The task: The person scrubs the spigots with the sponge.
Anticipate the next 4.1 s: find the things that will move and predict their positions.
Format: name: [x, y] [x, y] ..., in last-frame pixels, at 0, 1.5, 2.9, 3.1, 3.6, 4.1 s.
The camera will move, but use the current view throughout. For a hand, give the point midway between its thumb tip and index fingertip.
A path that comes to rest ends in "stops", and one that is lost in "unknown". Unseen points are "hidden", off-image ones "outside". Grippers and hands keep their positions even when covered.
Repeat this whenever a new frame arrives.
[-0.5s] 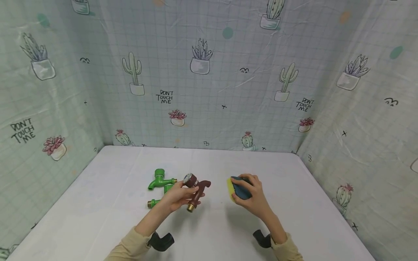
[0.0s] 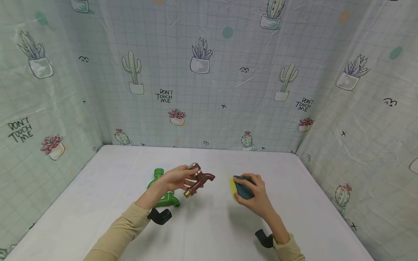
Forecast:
brown spigot: [201, 181] [200, 191] stops
left hand: [198, 172] [198, 175] [186, 170] [183, 176] [187, 189] [192, 195]

